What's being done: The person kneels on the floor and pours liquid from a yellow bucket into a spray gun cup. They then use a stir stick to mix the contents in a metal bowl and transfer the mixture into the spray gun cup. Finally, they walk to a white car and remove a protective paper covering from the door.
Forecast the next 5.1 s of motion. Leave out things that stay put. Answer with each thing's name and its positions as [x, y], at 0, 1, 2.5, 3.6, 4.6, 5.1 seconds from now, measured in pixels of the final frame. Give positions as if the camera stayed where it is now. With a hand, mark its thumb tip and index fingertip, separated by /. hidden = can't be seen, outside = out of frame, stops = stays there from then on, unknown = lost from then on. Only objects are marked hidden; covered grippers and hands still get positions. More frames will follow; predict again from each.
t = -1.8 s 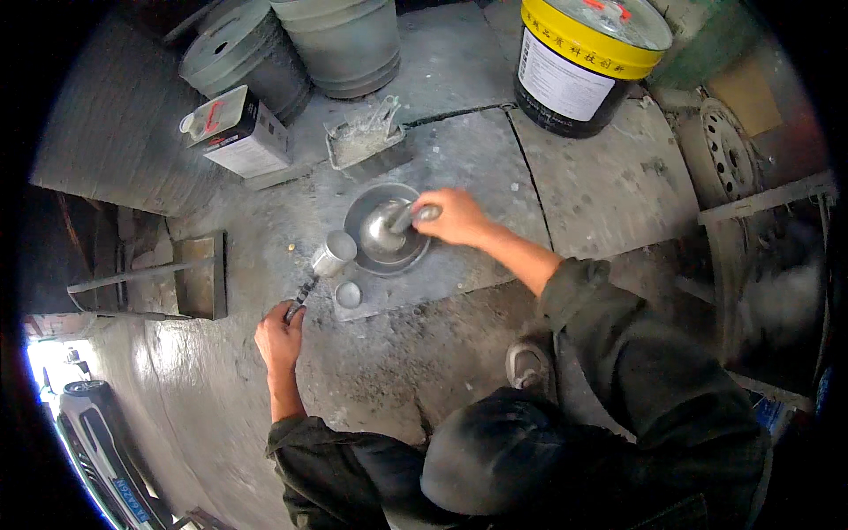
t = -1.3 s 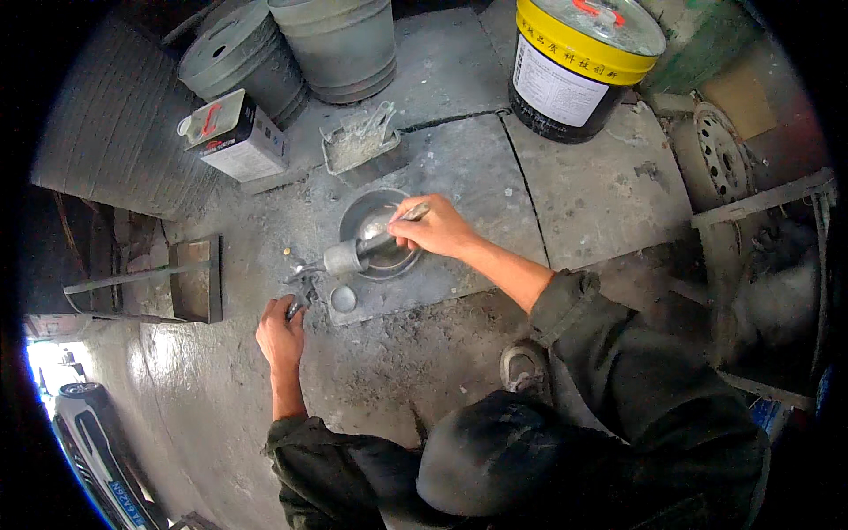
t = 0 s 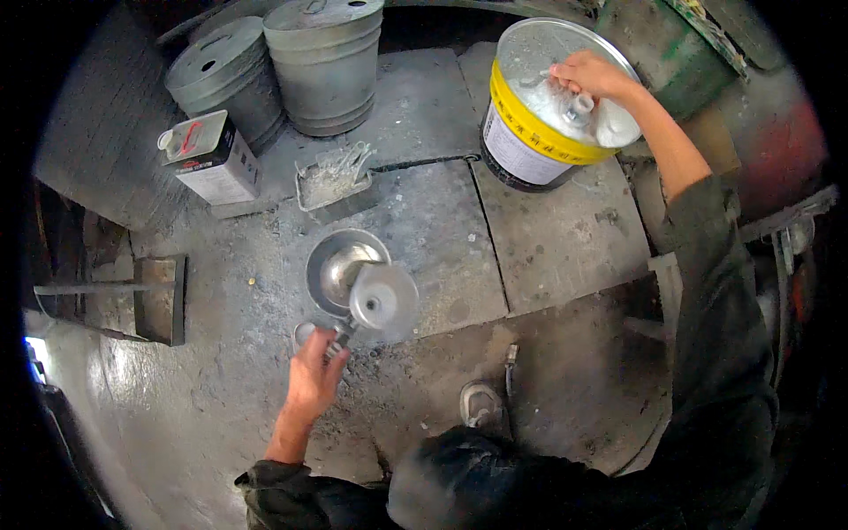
metal spray gun with cup: [350, 326] [436, 362] [442, 360] [331, 287] [265, 290] [299, 245]
yellow and black bucket: [550, 113] [514, 239] [502, 246] [575, 134] [573, 134] [591, 128]
left hand: [340, 351]/[331, 340] [433, 396]/[423, 394] [444, 394]/[433, 392] [347, 338]/[339, 325] [270, 334]/[258, 330] [310, 289]/[294, 291]
right hand: [548, 67]/[562, 82] [460, 319]/[464, 333] [460, 315]/[467, 332] [581, 92]/[572, 111] [595, 63]/[595, 73] unknown

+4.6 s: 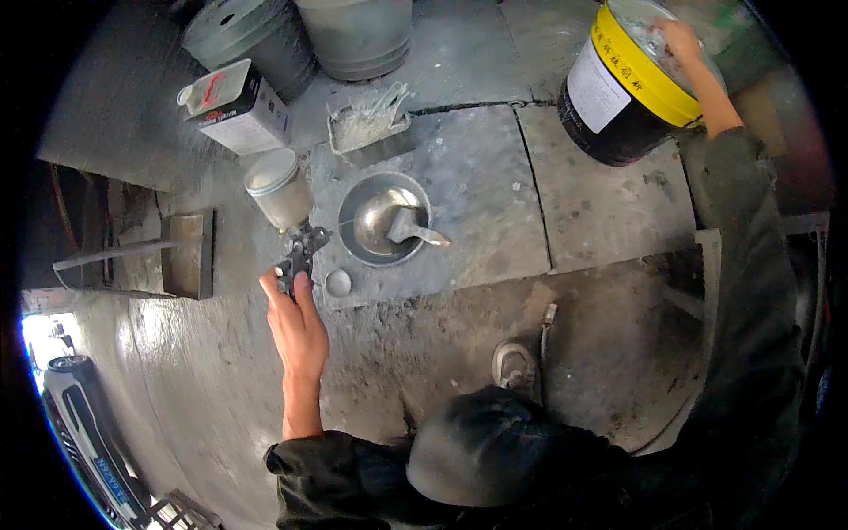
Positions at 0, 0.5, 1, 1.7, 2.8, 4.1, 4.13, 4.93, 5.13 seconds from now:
metal spray gun with cup: [294, 232] [333, 183] [332, 175] [364, 166] [359, 159] [301, 198] [300, 192] [270, 220] [264, 221]
yellow and black bucket: [632, 87] [652, 82] [674, 77] [639, 80] stops
round grey cup lid: [339, 282] [339, 282] [339, 282] [339, 282] [339, 282] [335, 311] [335, 317] [429, 320] [446, 311]
left hand: [298, 278]/[286, 274] [343, 231]/[327, 232] [356, 214]/[340, 211] [389, 211]/[368, 198] [385, 196]/[363, 184] [332, 243]/[315, 244] [325, 244]/[308, 246] [271, 259]/[273, 259] [267, 262]/[269, 258]

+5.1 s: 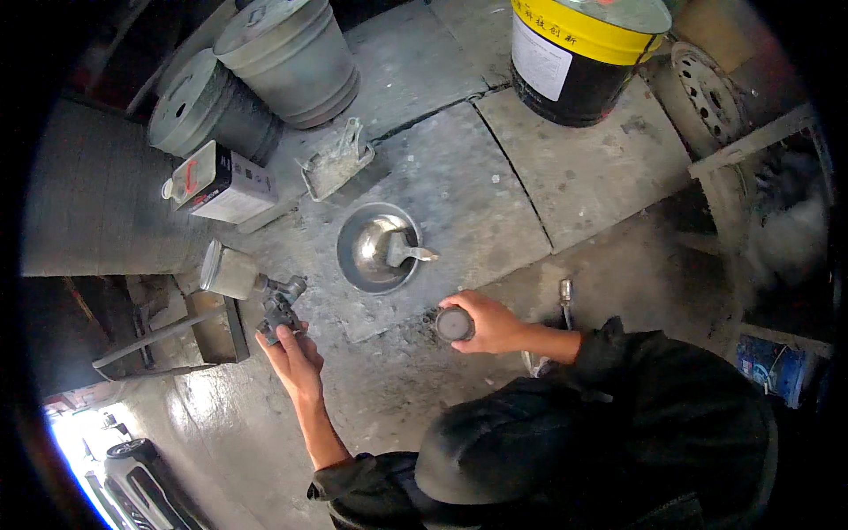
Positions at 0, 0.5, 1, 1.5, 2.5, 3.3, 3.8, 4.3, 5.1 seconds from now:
metal spray gun with cup: [265, 289] [272, 294] [292, 296] [334, 304] [346, 283] [346, 275] stops
round grey cup lid: [453, 323] [465, 307] [489, 225] hidden hidden hidden [442, 260] [442, 260] [485, 224]
small metal nozzle cap: [297, 285] [299, 285] [325, 291] [373, 304] [383, 284] [377, 268] [380, 274] [390, 207] hidden
left hand: [277, 324]/[279, 320] [286, 324]/[283, 320] [303, 329]/[304, 319] [333, 329]/[333, 332] [343, 313]/[341, 316] [344, 309]/[341, 312] [350, 305]/[347, 309] [349, 305]/[339, 308] [346, 305]/[332, 305]
right hand: [456, 344]/[445, 305] [467, 329]/[458, 287] [488, 246]/[481, 209] [377, 317]/[384, 299] [371, 266]/[390, 280] [379, 269]/[382, 273] [383, 277]/[379, 270] [389, 230]/[376, 207] [500, 239]/[480, 192]

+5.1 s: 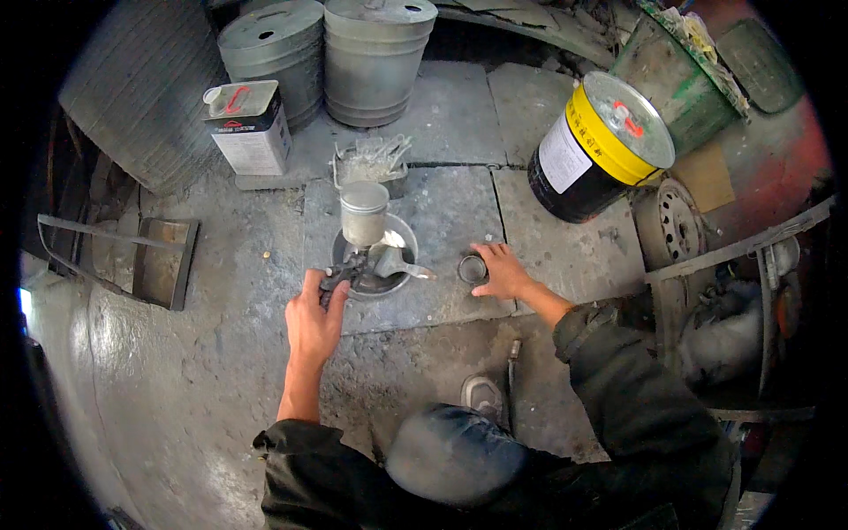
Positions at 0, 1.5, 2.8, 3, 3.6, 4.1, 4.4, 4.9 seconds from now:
metal spray gun with cup: [358, 257] [408, 282] [384, 254] [390, 247] [391, 231] [393, 231] [389, 235] [430, 214]
round grey cup lid: [472, 269] [455, 241] [423, 207] [420, 200] [416, 179] [416, 176] [412, 179] [453, 152]
air hose with metal coupler: [513, 374] [513, 374] [511, 372] [513, 371] [713, 315] [701, 297] [692, 299] [656, 395]
left hand: [344, 285]/[327, 281] [389, 307]/[375, 296] [372, 286]/[355, 278] [362, 280]/[346, 277] [375, 257]/[362, 258] [378, 257]/[363, 258] [376, 264]/[365, 251] [417, 254]/[404, 243]
right hand: [476, 287]/[475, 242] [472, 245]/[458, 211] [507, 359]/[517, 360] [496, 379]/[502, 379] [751, 274]/[744, 277] [748, 244]/[748, 256] [745, 245]/[741, 254] [734, 263]/[730, 269]

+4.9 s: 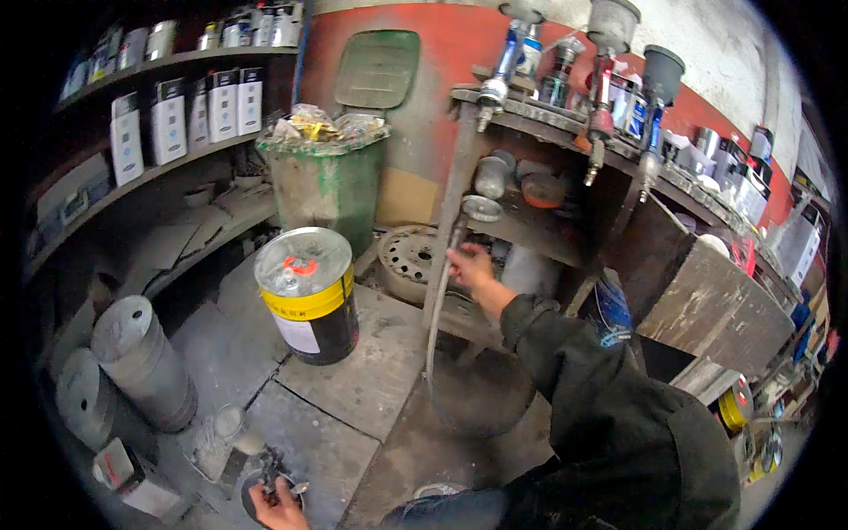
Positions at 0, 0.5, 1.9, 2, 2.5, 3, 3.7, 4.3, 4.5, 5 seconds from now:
metal spray gun with cup: [261, 458] [436, 291] hidden hidden hidden hidden hidden hidden hidden hidden
round grey cup lid: [229, 421] [461, 241] hidden hidden hidden hidden hidden hidden hidden hidden
perforated metal stir stick: hidden hidden [788, 218] [788, 218] [788, 218] [790, 224] [789, 162] [792, 132] [796, 121] hidden
small clear plastic mixing cup: hidden hidden [766, 244] [766, 244] [766, 244] [765, 243] [753, 197] [754, 185] [758, 202] [722, 172]
left hand: [281, 485]/[270, 485] [446, 369]/[425, 336] outside/[460, 529] [625, 519]/[570, 472] [776, 244]/[761, 230] [764, 266]/[743, 251] [754, 222]/[739, 209] [755, 219]/[731, 196] [761, 256]/[730, 229] [723, 310]/[610, 260]
right hand: [447, 252]/[453, 255] [414, 323]/[418, 345] [544, 393]/[531, 387] [679, 388]/[662, 394] [799, 249]/[795, 255] [777, 242]/[776, 252] [778, 180]/[775, 186] [787, 163]/[780, 167] [796, 157]/[786, 160] [788, 127]/[772, 136]

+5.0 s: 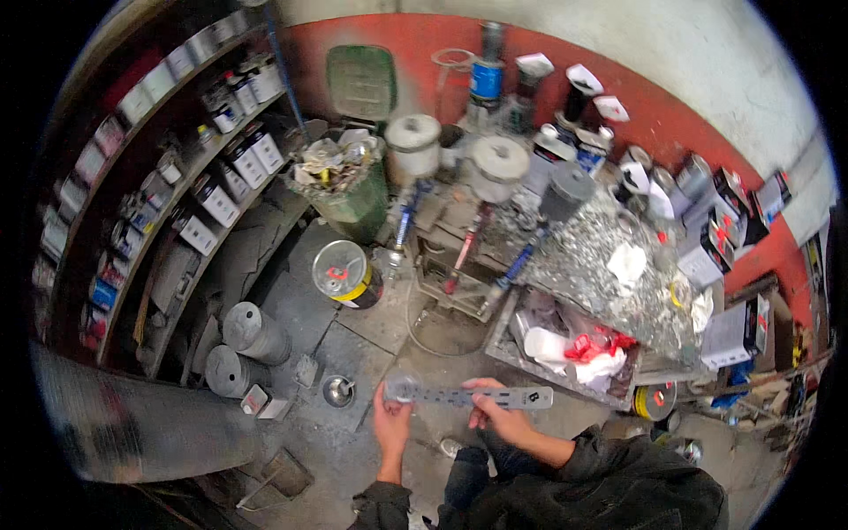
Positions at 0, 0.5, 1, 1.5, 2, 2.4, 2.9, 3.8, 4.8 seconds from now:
perforated metal stir stick: [474, 396] [360, 180] [308, 262] [323, 362] [337, 421] stops
left hand: [409, 406]/[380, 386] [330, 349]/[293, 333] [367, 457]/[357, 462] [350, 444]/[356, 441] [362, 430]/[368, 430] [364, 438]/[369, 438] [364, 436]/[369, 437] [363, 440]/[366, 441] [359, 437]/[355, 439]
right hand: [475, 394]/[465, 386] [361, 168]/[365, 168] [336, 254]/[335, 254] [338, 410]/[327, 405] [358, 403]/[344, 406] [351, 395]/[344, 392] [341, 398]/[343, 396] [339, 398]/[340, 395] [344, 409]/[344, 406]

